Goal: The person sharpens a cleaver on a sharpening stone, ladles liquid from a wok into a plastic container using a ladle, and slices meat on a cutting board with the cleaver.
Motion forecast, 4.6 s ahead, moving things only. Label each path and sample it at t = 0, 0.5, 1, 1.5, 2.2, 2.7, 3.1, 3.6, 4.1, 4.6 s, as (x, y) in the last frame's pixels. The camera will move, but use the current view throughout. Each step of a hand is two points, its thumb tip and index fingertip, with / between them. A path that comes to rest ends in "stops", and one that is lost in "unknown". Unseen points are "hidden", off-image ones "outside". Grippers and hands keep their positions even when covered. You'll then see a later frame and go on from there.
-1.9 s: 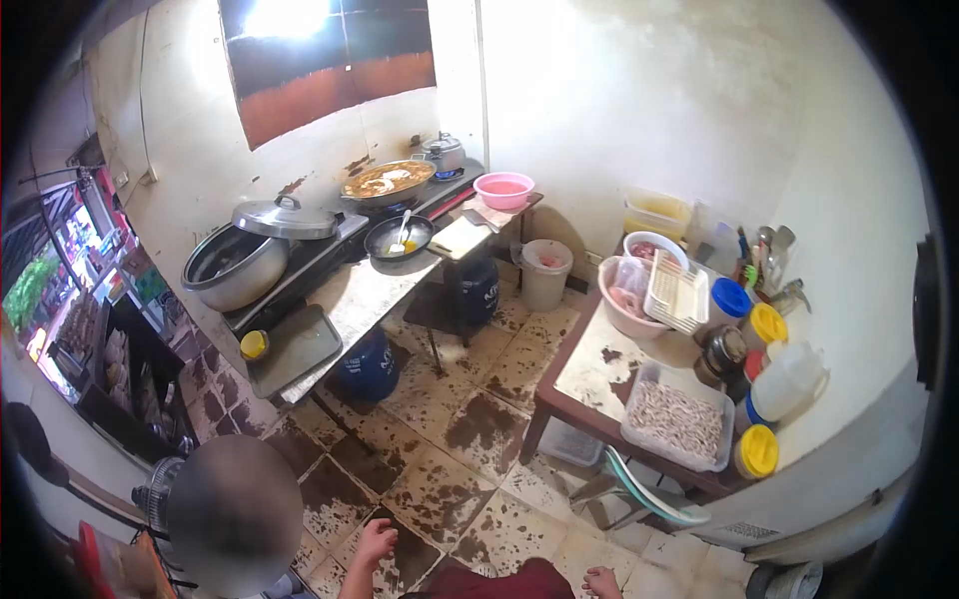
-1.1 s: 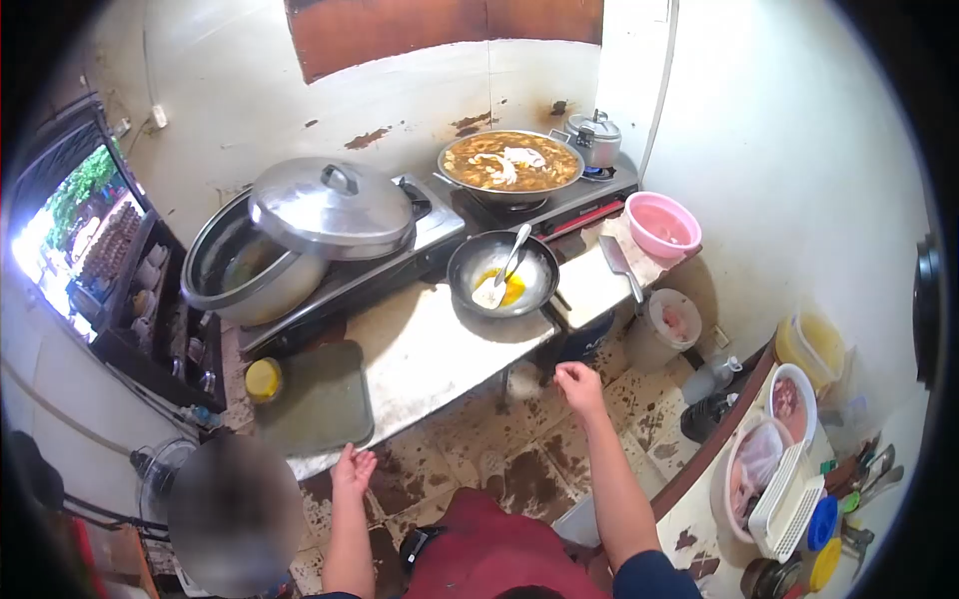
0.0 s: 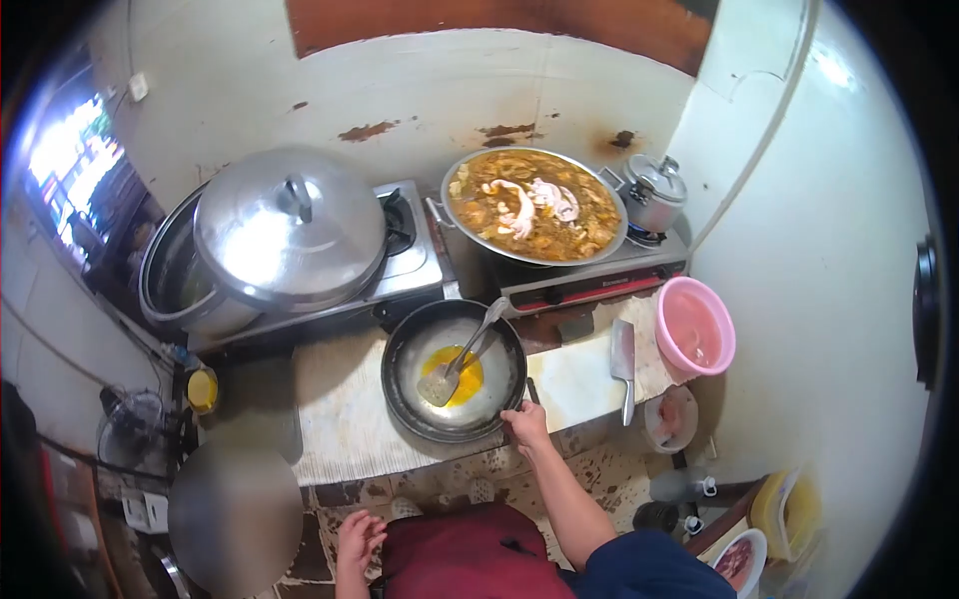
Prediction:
black frying pan with spatula: (454, 371) (269, 489) outside hidden hidden hidden hidden hidden hidden hidden
white plastic basket tray: outside outside outside outside outside outside outside outside outside (461, 417)
left hand: (368, 518)/(367, 512) outside outside outside outside outside outside (291, 557)/(293, 552) (293, 516)/(296, 510) (417, 466)/(419, 451)
right hand: (501, 412)/(503, 404) (323, 513)/(320, 507) outside unknown

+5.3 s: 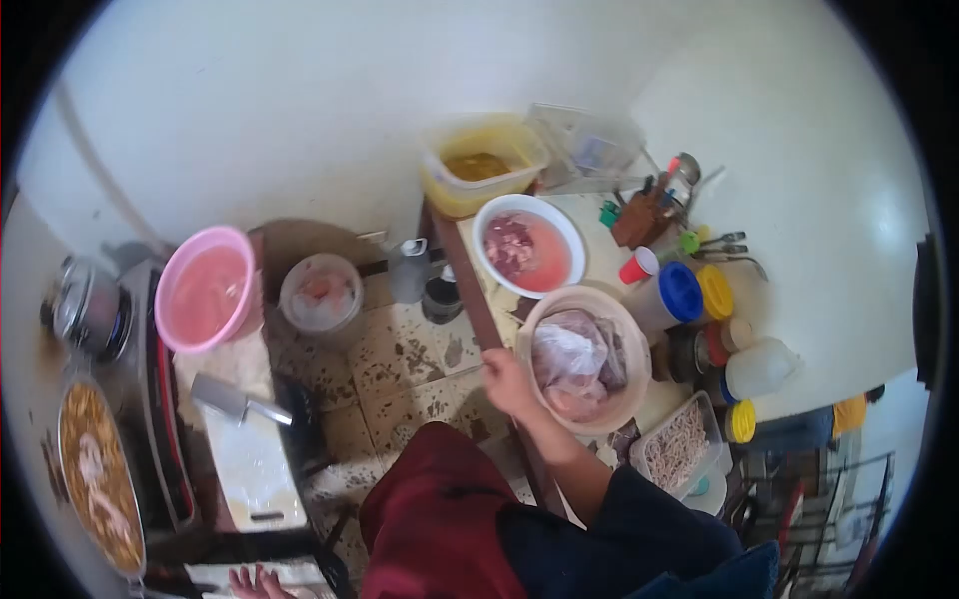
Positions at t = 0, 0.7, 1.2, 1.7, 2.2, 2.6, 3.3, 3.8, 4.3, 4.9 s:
plastic bag of raw chicken: (577, 395) (587, 397) (410, 342) (212, 484) (228, 492) (207, 496) (202, 447) (193, 371) stops
steel cleaver: (229, 400) (229, 400) (229, 400) (229, 400) (224, 394) (193, 429) (206, 357) (228, 355) (251, 416) (244, 450)
gray sharpening stone: hidden hidden hidden hidden (85, 456) (85, 456) (125, 444) (147, 436) (172, 462) (207, 531)
left hand: (262, 574)/(232, 570) (321, 440)/(304, 404) (383, 451)/(357, 419) (209, 502)/(209, 496) (211, 509)/(197, 525) (187, 471)/(188, 467) (157, 430)/(166, 430) (211, 453)/(186, 463) (266, 478)/(253, 490) (283, 495)/(263, 508)
right hand: (485, 370)/(484, 357) (612, 365)/(609, 369) (408, 371)/(421, 365) (174, 472)/(167, 461) (243, 401)/(241, 392) (214, 422)/(216, 421) (223, 359)/(232, 356) (249, 353)/(257, 352) (265, 397)/(271, 391) (249, 439)/(254, 435)

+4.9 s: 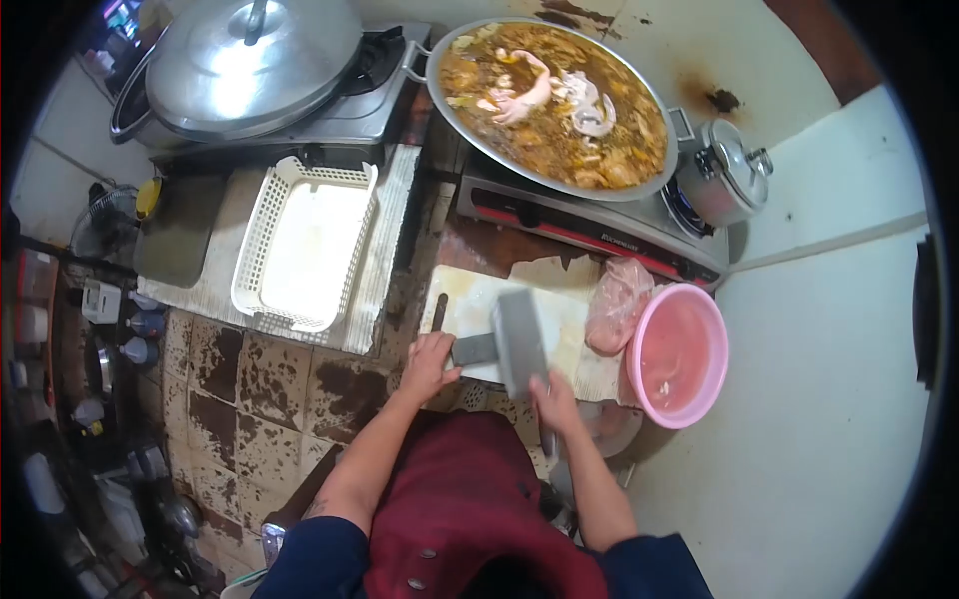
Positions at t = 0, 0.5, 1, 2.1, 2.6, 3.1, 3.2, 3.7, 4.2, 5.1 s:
steel cleaver: (521, 347) (504, 374) (532, 317) (511, 367) (543, 290) (537, 314) (502, 372) (529, 323) (546, 316) (516, 380)
gray sharpening stone: (474, 350) (454, 347) (468, 345) (446, 350) (465, 350) (469, 347) (453, 350) (472, 346) (477, 343) (469, 346)
right hand: (533, 377)/(532, 378) (517, 403)/(518, 391) (532, 345)/(535, 352) (524, 386)/(533, 375) (536, 328)/(545, 335) (530, 353)/(536, 361) (510, 404)/(513, 402) (529, 356)/(535, 364) (530, 362)/(530, 366) (519, 410)/(517, 412)

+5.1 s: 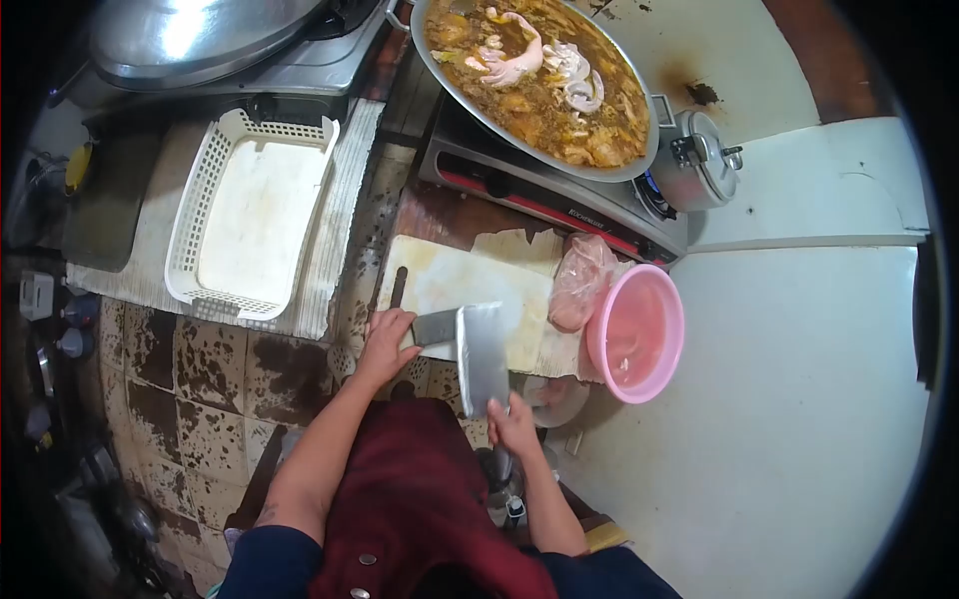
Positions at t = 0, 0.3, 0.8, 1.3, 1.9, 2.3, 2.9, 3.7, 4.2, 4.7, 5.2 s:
steel cleaver: (484, 361) (534, 269) (439, 315) (584, 414) (660, 390) (671, 381) (620, 321) (635, 371) (654, 363) (634, 353) (599, 386)
gray sharpening stone: (435, 326) (442, 326) (459, 320) (481, 279) (538, 240) (542, 232) stops
raw chicken breast: hidden hidden hidden hidden hidden hidden hidden (586, 313) (578, 314) (511, 317) (478, 306)
left hand: (416, 350)/(414, 315) (415, 345)/(412, 312) (416, 349)/(413, 316) (479, 304)/(461, 275) (542, 261)/(540, 227) (596, 273)/(593, 245) (562, 270)/(557, 274) (565, 306)/(583, 296) (571, 304)/(562, 303) (505, 340)/(489, 316) (475, 298)/(449, 285)
right hand: (492, 394)/(489, 395) (512, 314)/(514, 313) (448, 385)/(454, 344) (555, 462)/(578, 435) (652, 429)/(646, 426) (662, 416)/(655, 415) (614, 362)/(614, 363) (623, 415)/(620, 418) (654, 409)/(650, 409) (639, 398)/(639, 400) (601, 432)/(599, 430)

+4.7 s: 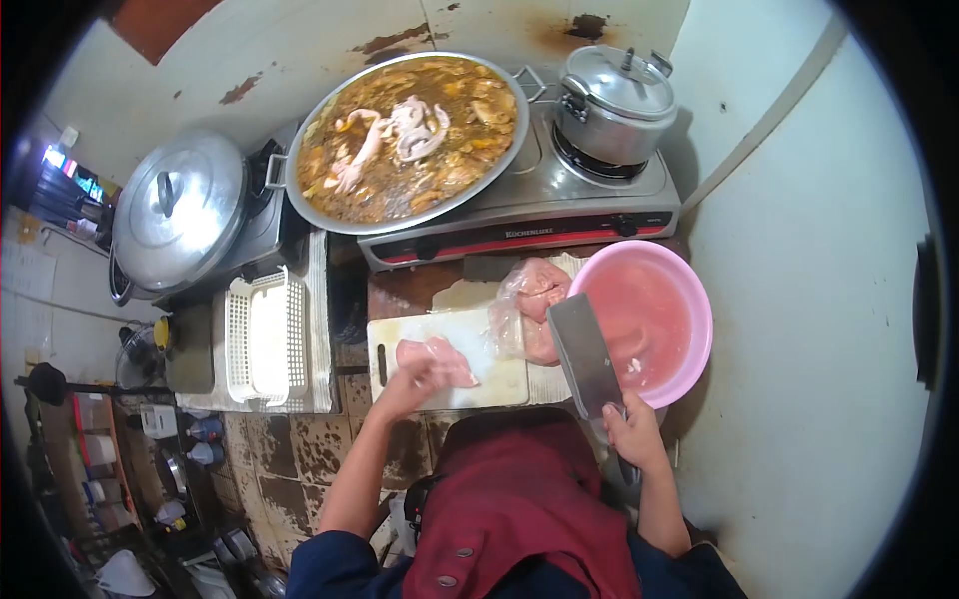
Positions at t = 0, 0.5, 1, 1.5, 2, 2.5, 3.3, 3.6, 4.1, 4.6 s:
steel cleaver: (586, 358) (540, 407) (533, 404) (442, 364) (418, 354) (409, 337) (473, 358) (514, 341) (475, 385) (475, 348)
raw chicken breast: (439, 362) (438, 357) (421, 360) (416, 362) (414, 356) (406, 351) (420, 365) (419, 365) (430, 374) (417, 362)
small slice of raw chicken: hidden hidden hidden hidden hidden (438, 355) (501, 342) (503, 333) stops
left hand: (442, 383)/(433, 365) (433, 351)/(418, 347) (466, 396)/(454, 365) (389, 358)/(380, 338) (421, 375)/(419, 357) (422, 372)/(419, 354) (416, 359)/(407, 334) (417, 367)/(415, 352) (414, 378)/(407, 372) (401, 361)/(400, 358)
right hand: (607, 409)/(613, 411) (554, 457)/(556, 455) (543, 454)/(544, 448) (463, 412)/(467, 397) (445, 408)/(446, 392) (435, 389)/(438, 379) (496, 404)/(502, 396) (527, 389)/(533, 375) (478, 424)/(481, 419) (463, 391)/(475, 376)

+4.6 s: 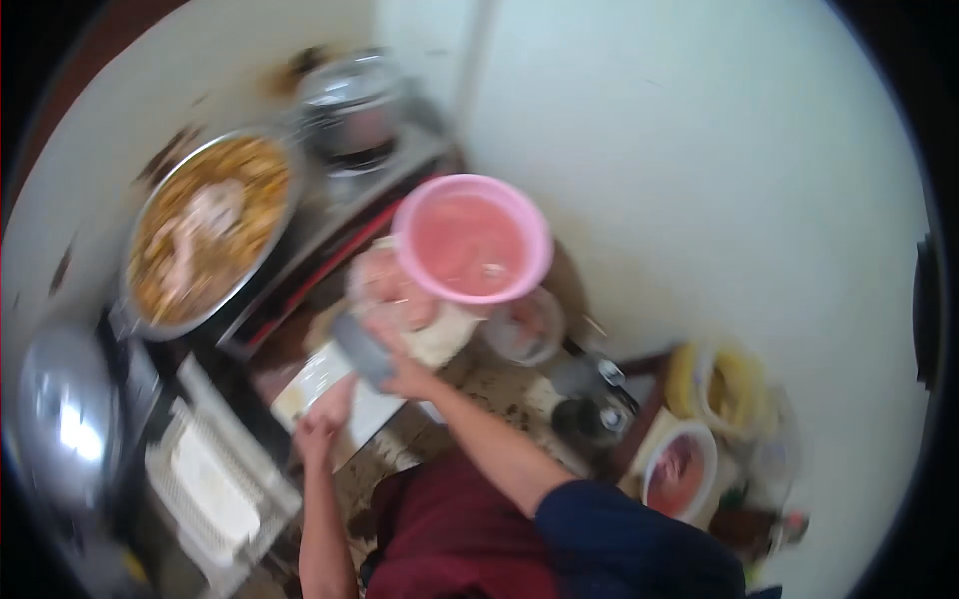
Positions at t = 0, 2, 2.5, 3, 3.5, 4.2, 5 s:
white plastic basket tray: (202, 479) (202, 479) (202, 479) (209, 488) (207, 533) (193, 545) hidden
plastic container of yellow marinade: (718, 389) (718, 389) (743, 377) (665, 374) (300, 458) (204, 473) hidden
left hand: (320, 413)/(319, 414) (358, 541)/(352, 539) (345, 538)/(341, 533) (211, 560)/(222, 568) (222, 595)/(230, 595) (213, 598)/(219, 593) (569, 441)/(558, 436)
right hand: (384, 387)/(383, 372) (724, 386)/(726, 383) (747, 416)/(754, 415) (726, 423)/(729, 414) (370, 489)/(359, 465) (216, 466)/(209, 454) (784, 511)/(789, 511)

